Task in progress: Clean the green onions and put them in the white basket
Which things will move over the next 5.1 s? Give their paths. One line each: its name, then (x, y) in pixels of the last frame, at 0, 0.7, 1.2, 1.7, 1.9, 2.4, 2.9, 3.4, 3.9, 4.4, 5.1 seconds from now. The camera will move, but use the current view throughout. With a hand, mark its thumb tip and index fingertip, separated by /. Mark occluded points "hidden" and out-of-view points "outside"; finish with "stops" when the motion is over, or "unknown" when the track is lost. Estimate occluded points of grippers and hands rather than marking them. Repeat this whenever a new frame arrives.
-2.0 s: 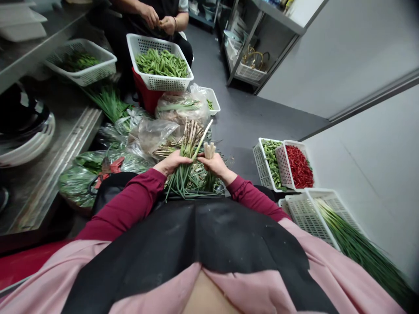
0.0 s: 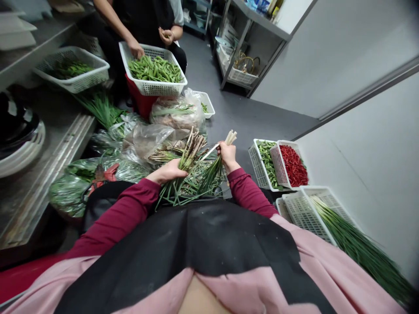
bunch of unpeeled green onions: (184, 165) (184, 165) (183, 165) (176, 164) (176, 162) (177, 158) (178, 156) (180, 158) (180, 158) (174, 157) (175, 158)
bunch of peeled green onions: (218, 162) (222, 162) (223, 160) (223, 162) (218, 167) (219, 160) (200, 170) (206, 167) (217, 160) (232, 159) (215, 160)
left hand: (188, 175)/(190, 169) (187, 176)/(190, 170) (187, 176)/(189, 170) (183, 174)/(185, 167) (183, 173)/(184, 165) (185, 163)/(186, 160) (183, 160)/(189, 153) (189, 160)/(189, 154) (190, 166)/(189, 160) (184, 167)/(183, 161) (180, 165)/(191, 154)
right hand: (219, 144)/(217, 144) (217, 146)/(216, 141) (218, 147)/(215, 143) (216, 151)/(213, 148) (207, 156)/(206, 153) (222, 135)/(223, 140) (185, 164)/(186, 161) (194, 155)/(199, 156) (213, 143)/(215, 143) (223, 145)/(225, 144) (210, 141)/(212, 145)

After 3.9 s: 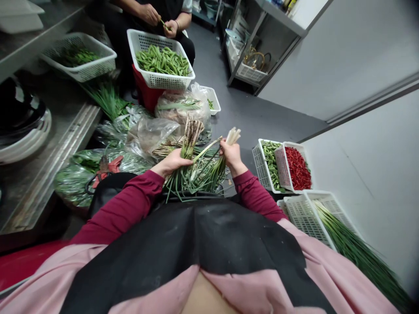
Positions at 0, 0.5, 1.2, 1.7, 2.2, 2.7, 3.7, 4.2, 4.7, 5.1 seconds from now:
bunch of peeled green onions: (223, 159) (237, 159) (221, 158) (211, 163) (207, 167) (209, 166) (234, 153) (224, 163) (238, 156) (218, 166)
left hand: (195, 163)/(194, 157) (190, 164)/(188, 157) (186, 161)/(196, 152) (190, 159)/(192, 154) (197, 160)/(196, 156) (199, 161)/(200, 154) (193, 168)/(191, 163) (190, 167)/(189, 161) (186, 168)/(184, 161) (187, 162)/(185, 157)
right hand: (220, 141)/(222, 142) (229, 144)/(232, 143) (217, 139)/(218, 144) (200, 149)/(203, 151) (199, 156)/(199, 154) (198, 156)/(200, 155) (240, 134)/(241, 135) (215, 149)/(215, 149) (229, 139)/(231, 140) (208, 156)/(209, 155)

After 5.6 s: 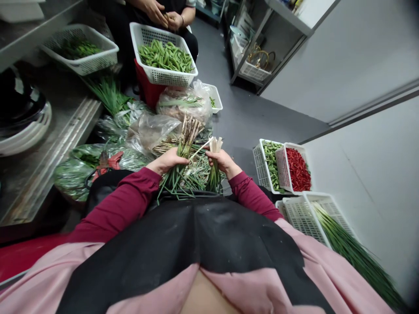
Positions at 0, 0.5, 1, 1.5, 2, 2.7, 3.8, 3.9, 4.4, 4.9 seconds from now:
bunch of unpeeled green onions: (182, 153) (183, 154) (183, 153) (185, 153) (177, 151) (183, 151) (182, 153) (181, 153) (177, 153) (173, 151)
bunch of peeled green onions: (215, 164) (221, 159) (210, 164) (214, 164) (239, 158) (211, 160) (226, 156) (232, 151) (230, 160) (230, 161)
left hand: (191, 163)/(191, 156) (189, 160)/(199, 151) (191, 157)/(197, 152) (196, 157)/(194, 154) (189, 157)/(185, 154) (195, 157)/(193, 152) (193, 158)/(189, 153) (192, 159)/(189, 154) (187, 161)/(184, 156) (183, 158)/(180, 153)
right hand: (204, 154)/(202, 149) (213, 143)/(215, 147) (197, 153)/(201, 154) (206, 151)/(209, 153) (241, 138)/(243, 140) (203, 146)/(204, 148) (225, 136)/(227, 137) (235, 132)/(237, 133) (223, 143)/(225, 140) (221, 145)/(223, 145)

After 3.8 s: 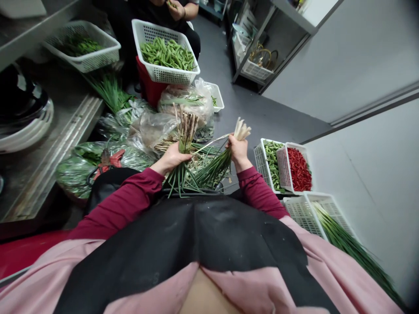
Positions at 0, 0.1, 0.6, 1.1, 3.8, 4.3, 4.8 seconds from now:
bunch of unpeeled green onions: (183, 151) (183, 151) (179, 151) (175, 149) hidden hidden (214, 158)
bunch of peeled green onions: (227, 154) (234, 150) (232, 159) (232, 160) (335, 236) hidden hidden
left hand: (194, 156)/(191, 151) (194, 158)/(191, 152) (188, 159)/(185, 154) (185, 156)/(181, 151) unknown
right hand: (227, 135)/(229, 136) (237, 130)/(239, 132) (225, 142)/(226, 138) (222, 144)/(225, 144) (316, 208)/(332, 215) (287, 176)/(285, 173) (223, 158)/(221, 158)

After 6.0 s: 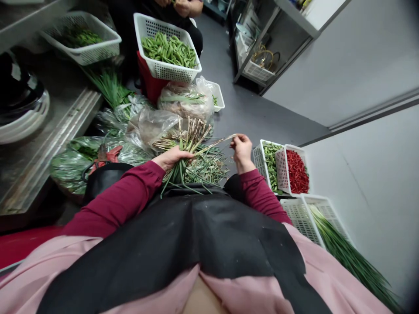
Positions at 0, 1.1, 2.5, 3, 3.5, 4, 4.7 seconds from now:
few peeled green onions: hidden hidden hidden (200, 154) (204, 151) (207, 158) (205, 160)
left hand: (196, 157)/(192, 156) (197, 163)/(198, 155) (195, 166)/(198, 159) (190, 160)/(190, 153) (196, 161)/(197, 155) stops
right hand: (235, 136)/(235, 137) (206, 154)/(206, 156) (209, 156)/(208, 158) (249, 149)/(247, 150) (203, 147)/(199, 148) (202, 152)/(206, 153) (198, 154)/(201, 157)

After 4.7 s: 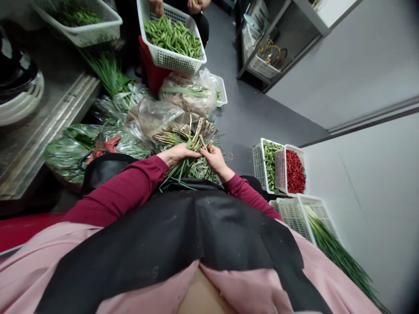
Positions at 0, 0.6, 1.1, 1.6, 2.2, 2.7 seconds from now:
few peeled green onions: (206, 155) (213, 156) (216, 157) (237, 151) (252, 141) hidden
left hand: (200, 157)/(200, 152) (205, 160)/(203, 151) (201, 158)/(198, 154) (193, 158)/(192, 153) (195, 158)/(195, 151) (197, 159)/(196, 154)
right hand: (200, 149)/(202, 152) (208, 142)/(211, 148) (210, 147)/(214, 152) (226, 147)/(230, 152) (240, 129)/(237, 133) unknown

